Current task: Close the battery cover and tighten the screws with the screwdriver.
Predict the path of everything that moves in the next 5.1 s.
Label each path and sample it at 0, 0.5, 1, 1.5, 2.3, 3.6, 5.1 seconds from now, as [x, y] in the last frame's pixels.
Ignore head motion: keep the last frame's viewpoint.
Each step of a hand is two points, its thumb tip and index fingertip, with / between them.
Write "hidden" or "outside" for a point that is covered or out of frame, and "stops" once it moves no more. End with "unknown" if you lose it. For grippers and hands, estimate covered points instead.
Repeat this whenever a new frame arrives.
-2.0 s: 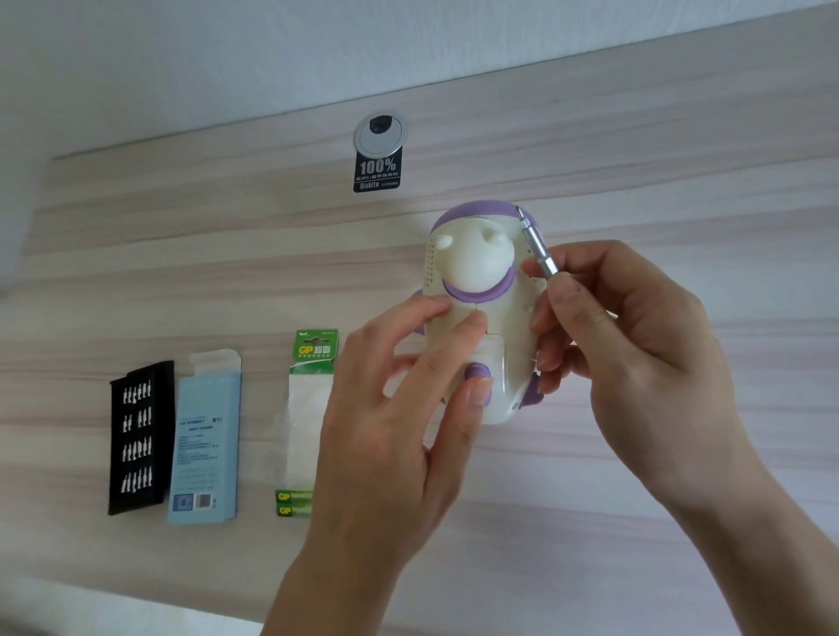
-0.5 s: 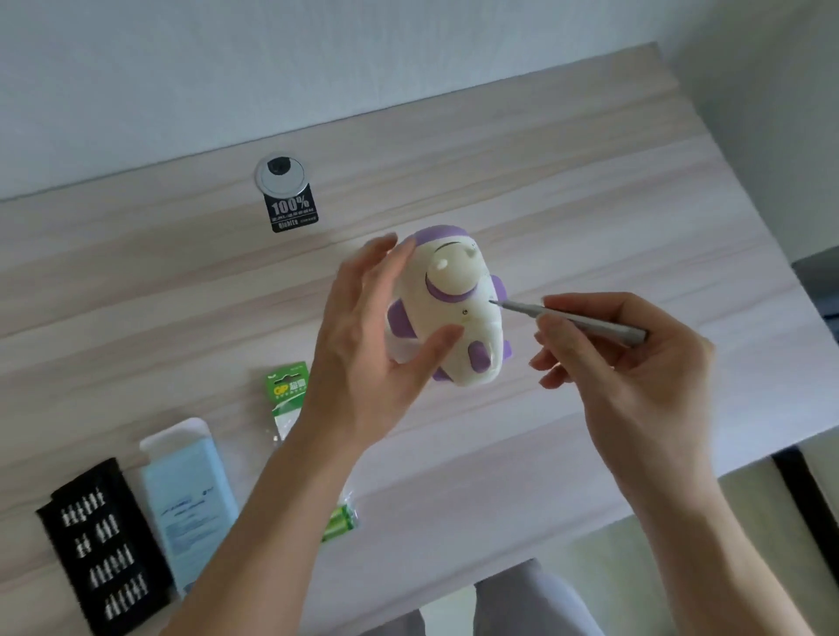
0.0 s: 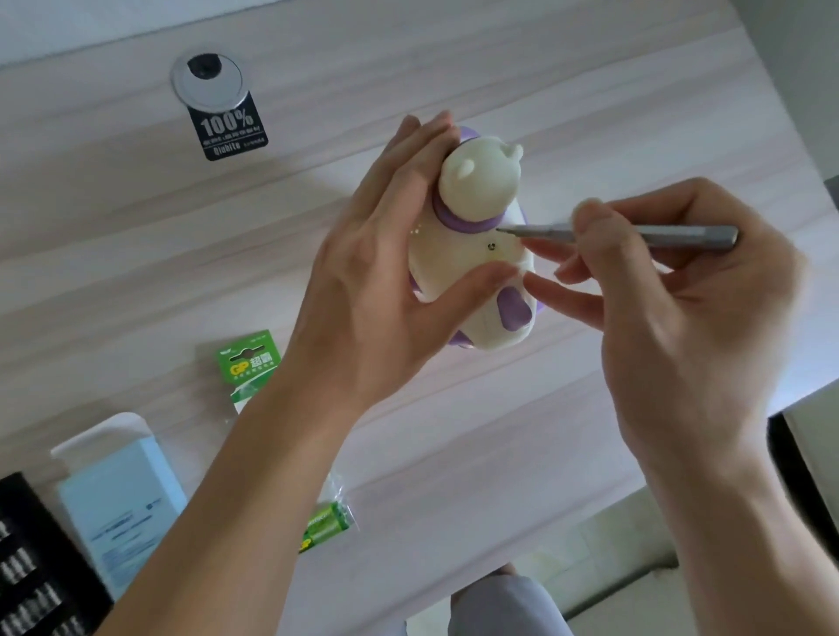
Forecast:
silver screwdriver: [621, 236] [609, 252] [605, 248] [589, 216] [577, 206] [568, 213] [535, 223]
right hand: [587, 204]/[593, 235] [582, 224]/[583, 253] [572, 222]/[574, 250] [544, 225]/[555, 235] [520, 210]/[577, 240] [530, 217]/[595, 241] [522, 197]/[632, 225]

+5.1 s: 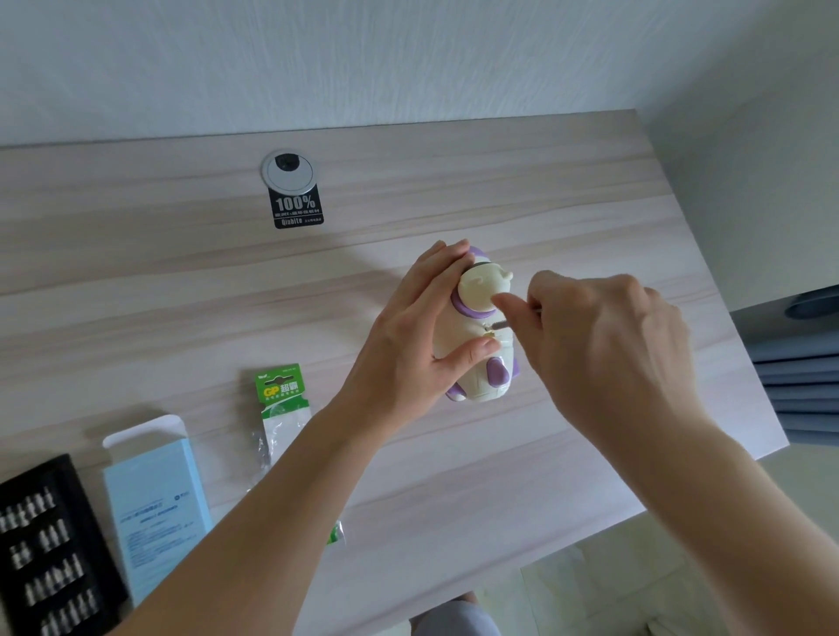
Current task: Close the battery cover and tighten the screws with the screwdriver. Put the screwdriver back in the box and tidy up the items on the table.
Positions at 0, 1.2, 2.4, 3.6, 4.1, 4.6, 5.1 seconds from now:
silver screwdriver: [514, 323] [524, 318] [508, 325] [670, 328] [710, 410] [615, 488] [435, 625]
left hand: [494, 338]/[468, 267] [496, 337]/[469, 266] [490, 337]/[465, 265] [631, 293]/[633, 298] [711, 384]/[700, 386] [595, 469]/[598, 472] outside
right hand: [508, 305]/[567, 334] [512, 319]/[541, 330] [507, 317]/[564, 334] [686, 337]/[650, 347] [739, 410]/[677, 441] [622, 512]/[629, 526] [407, 627]/outside

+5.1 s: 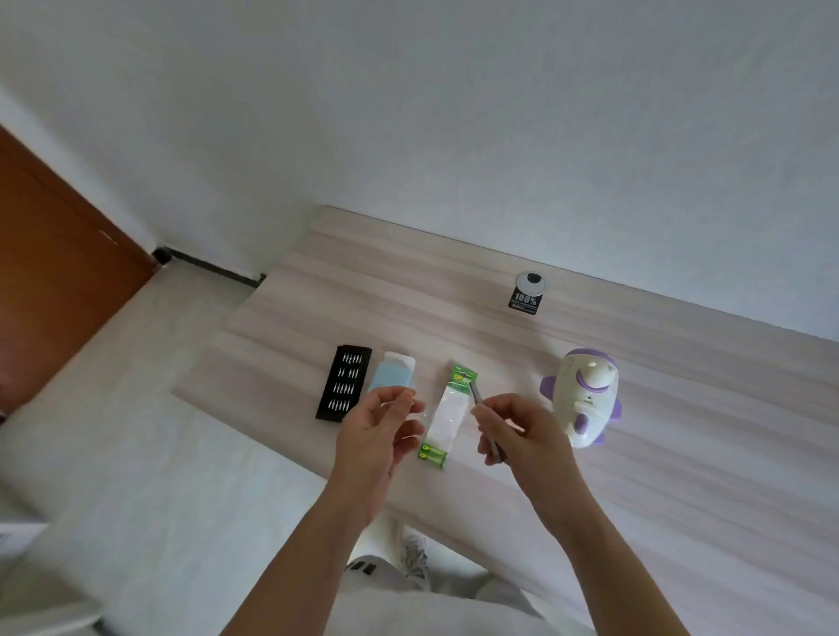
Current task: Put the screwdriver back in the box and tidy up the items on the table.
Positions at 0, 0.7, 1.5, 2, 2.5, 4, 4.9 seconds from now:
silver screwdriver: [485, 421] [322, 363] [286, 336] [335, 345] [339, 351] [358, 354] [351, 353]
left hand: [410, 396]/[413, 397] [299, 373]/[305, 368] [280, 351]/[276, 359] [302, 390]/[317, 381] [316, 399]/[335, 380] [318, 398]/[337, 373] [320, 400]/[339, 370]
right hand: [478, 413]/[477, 423] [316, 375]/[308, 383] [286, 356]/[279, 358] [336, 363]/[334, 366] [342, 366]/[343, 370] [361, 361]/[361, 366] [365, 362]/[357, 379]

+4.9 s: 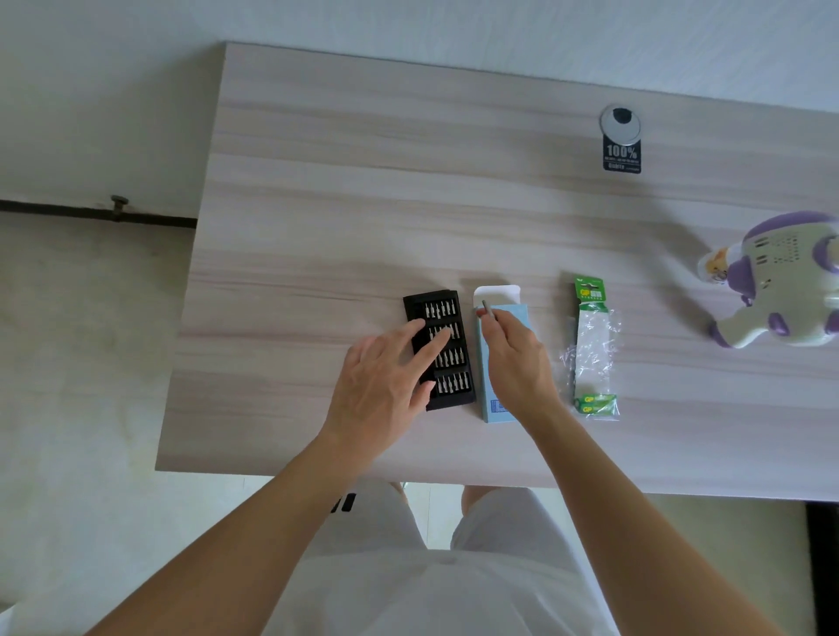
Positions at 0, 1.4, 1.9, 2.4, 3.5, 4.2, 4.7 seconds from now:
silver screwdriver: [489, 315] [412, 337] [417, 337] [420, 344] stops
left hand: [425, 385]/[435, 334] [380, 357]/[416, 323] [379, 357]/[412, 324] [384, 373]/[420, 340] [395, 382]/[418, 346] [395, 383]/[417, 350] [399, 389]/[421, 342]
right hand: [490, 315]/[480, 341] [419, 341]/[432, 347] [417, 343]/[434, 343] [447, 356]/[466, 350] [418, 371]/[462, 354] stops

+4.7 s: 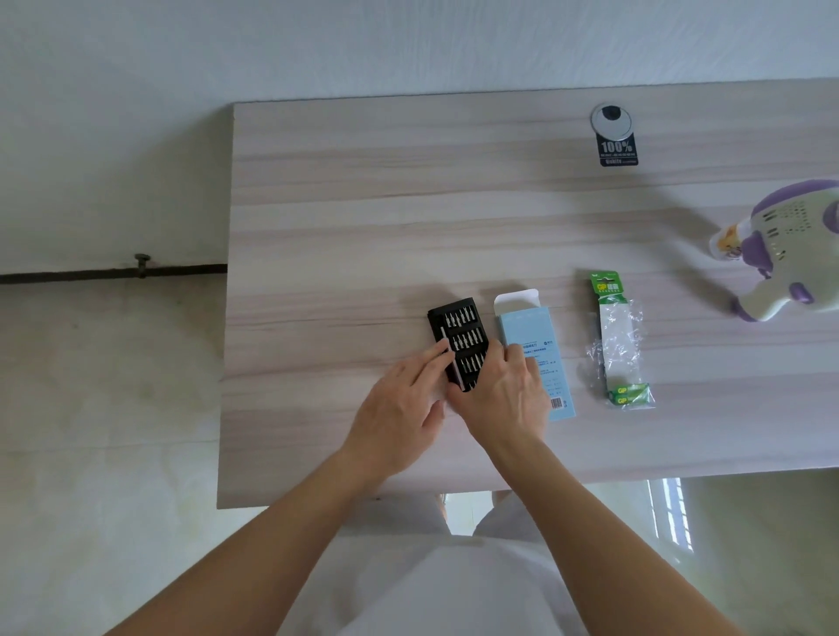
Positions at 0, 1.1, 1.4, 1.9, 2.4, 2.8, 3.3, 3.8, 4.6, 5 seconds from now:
silver screwdriver: [452, 359] [359, 372] [332, 356] [312, 353] [344, 312] [386, 267] [410, 236] [386, 235] [392, 232] [398, 231]
black screwdriver bit tray: [464, 351] [378, 367] [351, 357] [334, 356] [361, 297] [409, 244] [435, 223] [415, 215] [422, 212] [428, 214]
black case cover: hidden [463, 352] [452, 340] [432, 359] [402, 365] [454, 356] [470, 353] [452, 360] stops
left hand: [435, 403]/[450, 356] [365, 373]/[374, 363] [336, 358]/[349, 354] [322, 359]/[328, 348] [348, 316]/[368, 302] [407, 293]/[420, 272] [433, 294]/[441, 261] [450, 302]/[439, 267] [454, 341]/[444, 297] [455, 343]/[435, 292]
right hand: [451, 380]/[487, 359] [459, 365]/[488, 351] [439, 376]/[484, 353] [423, 365]/[445, 370] [404, 359]/[417, 322] [460, 347]/[479, 295] [469, 346]/[491, 291] [474, 308]/[470, 302] [462, 326]/[463, 309] [470, 332]/[471, 325]

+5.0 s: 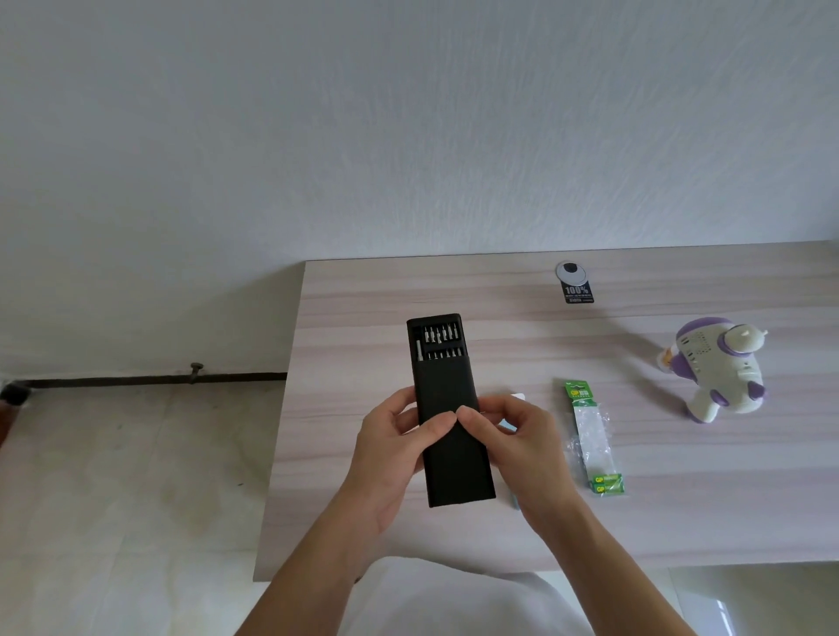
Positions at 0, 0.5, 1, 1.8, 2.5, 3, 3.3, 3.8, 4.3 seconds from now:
black case cover: [454, 431] [452, 414] [455, 401] [444, 425] [489, 456] [526, 448] stops
light blue cardboard box: [510, 420] [510, 420] [510, 420] [510, 420] [510, 420] [510, 420] [510, 420] [541, 447] [540, 447]
green and clear battery pack: [593, 438] [593, 438] [593, 438] [593, 438] [593, 438] [593, 438] [593, 438] [589, 436] [567, 428]
left hand: [452, 418]/[441, 387] [443, 392]/[442, 391] [448, 397]/[444, 390] [438, 417]/[440, 407] [485, 452]/[483, 444] [526, 446]/[518, 441] [529, 443]/[511, 442] [536, 456]/[514, 440] [533, 449]/[506, 438]
right hand: [461, 411]/[463, 408] [463, 393]/[460, 406] [463, 389]/[458, 400] [449, 414]/[446, 412] [559, 451]/[552, 452] [625, 446]/[621, 449] [602, 444]/[623, 445] [587, 457]/[609, 453] [572, 448]/[582, 430]

